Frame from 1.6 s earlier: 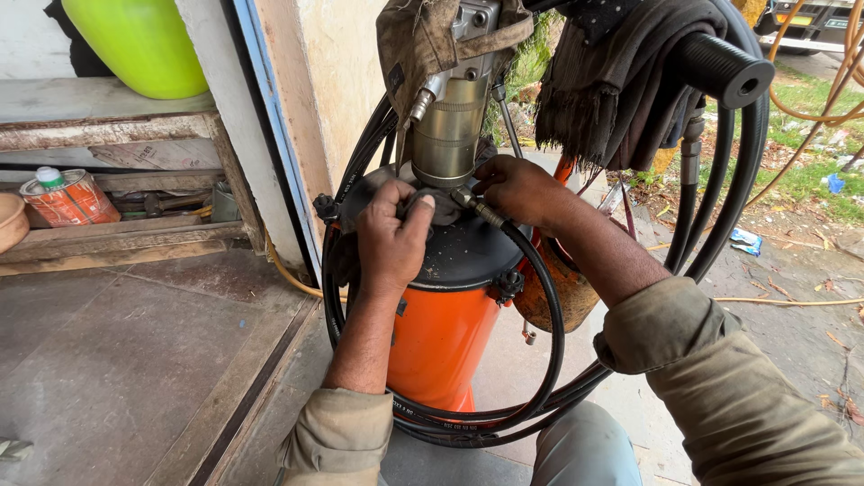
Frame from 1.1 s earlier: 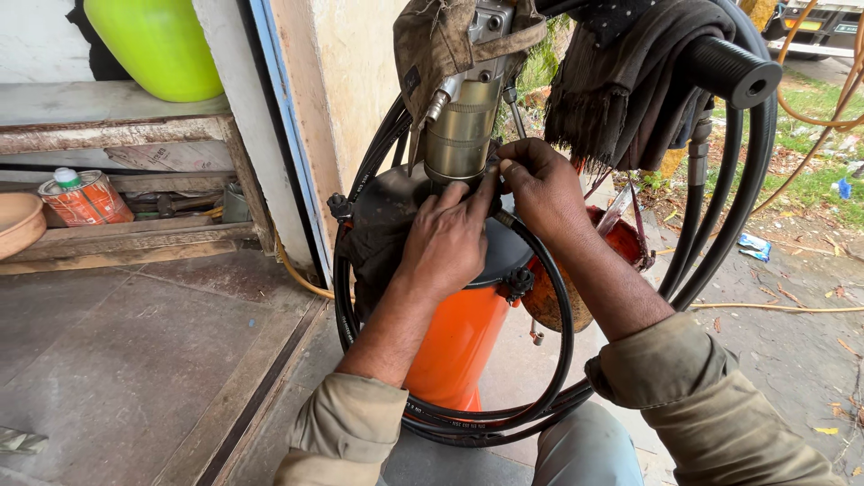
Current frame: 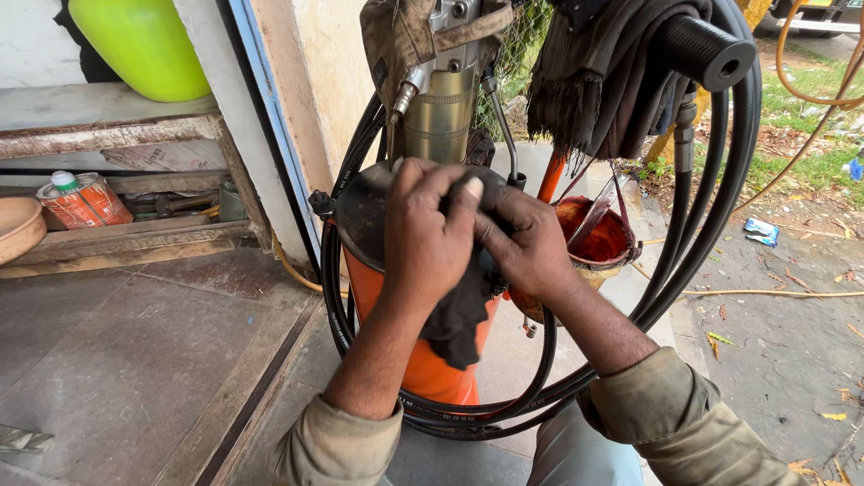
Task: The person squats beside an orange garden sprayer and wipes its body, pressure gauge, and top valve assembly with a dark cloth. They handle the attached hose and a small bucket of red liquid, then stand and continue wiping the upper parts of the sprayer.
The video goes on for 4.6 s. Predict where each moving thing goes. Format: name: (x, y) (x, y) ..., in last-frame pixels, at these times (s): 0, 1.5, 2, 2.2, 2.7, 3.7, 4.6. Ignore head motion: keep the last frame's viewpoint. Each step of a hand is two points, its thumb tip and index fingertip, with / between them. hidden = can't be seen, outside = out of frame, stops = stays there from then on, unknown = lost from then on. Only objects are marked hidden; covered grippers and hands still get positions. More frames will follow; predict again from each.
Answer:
dark wiping cloth: (459, 297) (445, 260) (454, 252) (421, 253) (366, 289) (459, 214) (462, 138)
left hand: (474, 185)/(466, 178) (396, 160)/(393, 126) (440, 294)/(426, 293) (358, 242)/(362, 234) (373, 245)/(339, 217) (488, 107)/(466, 65) (481, 156)/(469, 144)
right hand: (468, 222)/(471, 197) (426, 119)/(444, 125) (502, 150)/(515, 151) (550, 131)/(562, 134) (465, 261)/(464, 256) (540, 215)/(537, 213) (533, 229)/(535, 227)

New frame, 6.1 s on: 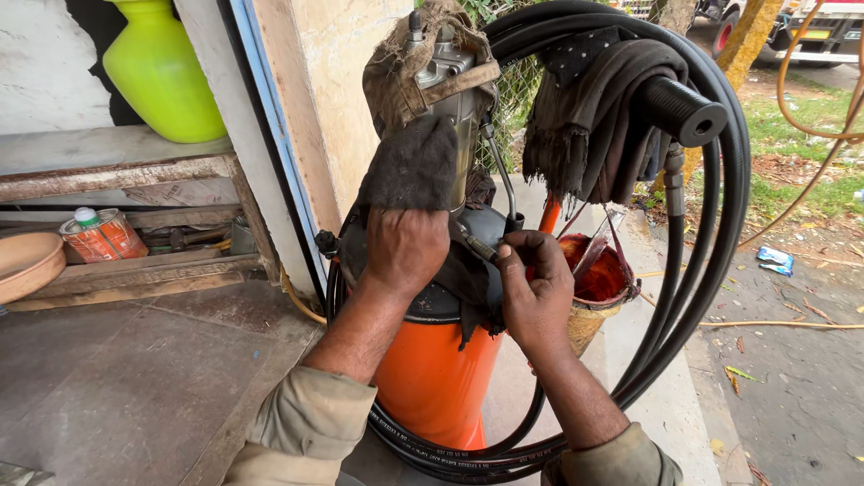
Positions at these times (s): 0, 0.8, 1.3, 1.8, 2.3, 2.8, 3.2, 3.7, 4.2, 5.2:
dark wiping cloth: (416, 175) (510, 211) (470, 243) (462, 205) (373, 316) (355, 297) (417, 434) (383, 266) (366, 210) (470, 273)
left hand: (443, 200)/(442, 176) (434, 275)/(430, 282) (426, 257)/(416, 269) (409, 260)/(407, 252) (271, 302)/(287, 284) (260, 307)/(268, 291) (293, 348)/(316, 335) (263, 331)/(284, 324) (262, 313)/(277, 302) (352, 230)/(349, 242)
right hand: (504, 249)/(507, 245) (501, 188)/(515, 167) (434, 171)/(483, 104) (451, 233)/(460, 212) (360, 343)/(378, 284) (316, 267)/(354, 222) (391, 360)/(404, 358) (348, 344)/(371, 270) (314, 242)/(368, 223) (379, 282)/(440, 242)

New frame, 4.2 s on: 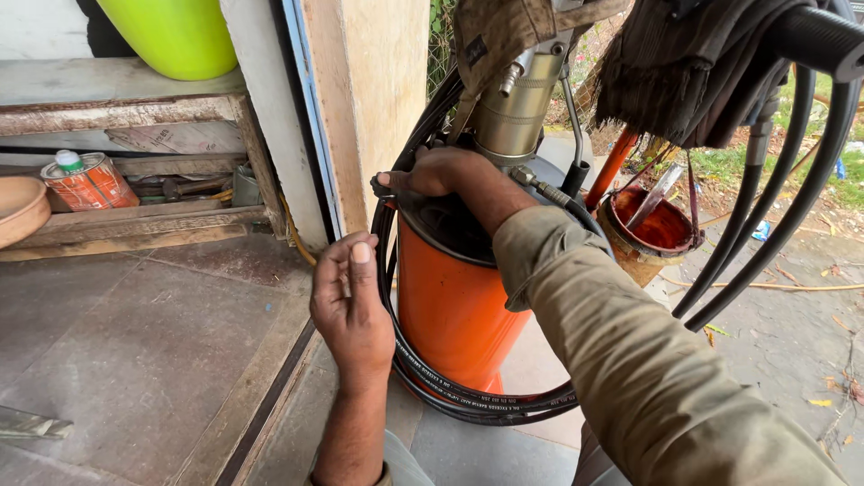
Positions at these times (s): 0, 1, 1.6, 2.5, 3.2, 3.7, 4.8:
dark wiping cloth: (429, 149) (549, 222) (544, 210) (564, 242) (539, 236) (543, 228) (558, 318)
orange sprayer with black hose: (479, 223) (479, 223) (479, 223) (479, 223) (479, 223) (492, 220) (537, 233)
left hand: (362, 248)/(368, 238) (409, 170)/(404, 183) (417, 167)/(413, 180) (419, 169)/(416, 184) (408, 176)/(402, 186) (404, 175)/(395, 186) (469, 222)/(454, 237)
right hand: (377, 180)/(424, 164) (454, 226)/(514, 188) (461, 237)/(514, 191) (488, 196)/(553, 184) (457, 274)/(529, 215) (509, 242)/(523, 210) (515, 344)/(499, 307)

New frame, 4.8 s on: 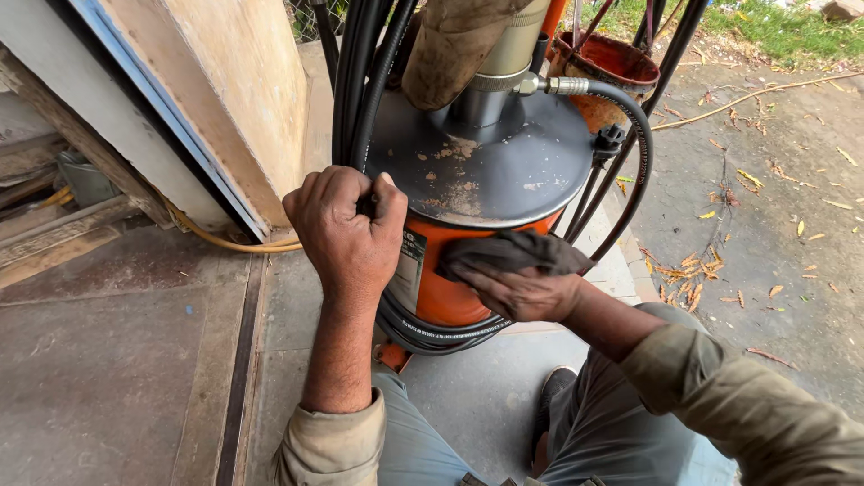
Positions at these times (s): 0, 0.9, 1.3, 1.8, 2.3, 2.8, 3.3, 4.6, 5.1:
dark wiping cloth: (513, 254) (462, 258) (563, 227) (570, 197) (566, 203) (547, 173) (475, 218) (510, 193) (514, 83)
left hand: (384, 179)/(373, 204) (382, 181)/(372, 205) (377, 175)/(371, 197) (378, 181)/(369, 201) (377, 183)/(370, 207) (377, 188)/(370, 213) (379, 182)/(371, 207) (377, 182)/(368, 206) (452, 97)/(398, 58)
right hand: (474, 295)/(447, 262) (440, 295)/(406, 266) (540, 245)/(564, 201) (544, 260)/(559, 198) (492, 129)/(529, 144) (487, 212)/(538, 163) (405, 243)/(406, 128) (493, 214)/(498, 169) (515, 85)/(537, 20)

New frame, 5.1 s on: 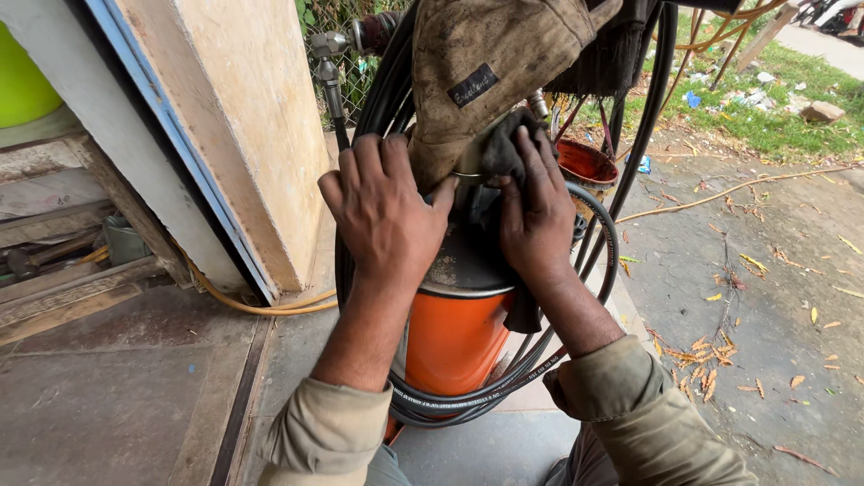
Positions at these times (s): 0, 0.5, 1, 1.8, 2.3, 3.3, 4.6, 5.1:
dark wiping cloth: (502, 175) (482, 165) (504, 217) (503, 196) (462, 108) outside (372, 17) (367, 0)
orange sprayer with black hose: (456, 250) (456, 250) (456, 250) (456, 250) (456, 250) (456, 250) (430, 186) (508, 109)
left hand: (448, 185)/(402, 153) (410, 158)/(379, 156) (422, 172)/(385, 165) (435, 157)/(421, 138) outside outside outside outside
right hand: (503, 177)/(521, 128) (455, 213)/(437, 171) (479, 280)/(467, 239) (529, 252)/(505, 221) (546, 120)/(506, 99) outside (601, 15)/(611, 10) outside

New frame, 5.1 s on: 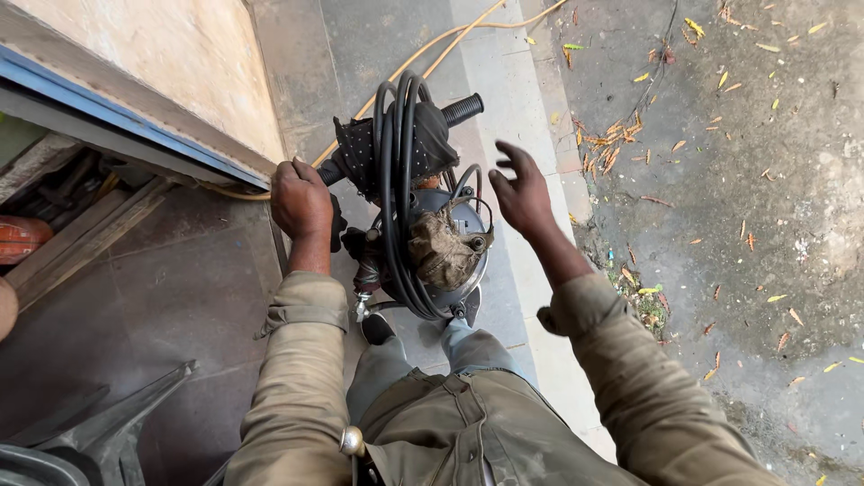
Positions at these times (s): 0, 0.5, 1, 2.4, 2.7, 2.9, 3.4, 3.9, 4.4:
dark wiping cloth: (333, 223) (312, 291) (381, 376) (384, 297) (307, 331) (318, 313) (355, 293) (353, 316) (389, 344)
orange sprayer with black hose: (425, 229) (443, 220) stops
left hand: (300, 160)/(300, 174) (293, 237)/(289, 257) (359, 339)/(362, 337) (359, 284)/(357, 280) (289, 331)/(273, 334) (321, 313)/(313, 313) (348, 289)/(351, 279) (332, 336)/(337, 328) (363, 339)/(365, 329)
right hand: (491, 174)/(499, 144) (467, 262)/(500, 255) (395, 383)/(398, 363) (400, 302)/(414, 314) (423, 332)/(431, 330) (418, 323)/(420, 312) (395, 303)/(396, 295) (405, 314)/(411, 304) (404, 348)/(404, 339)

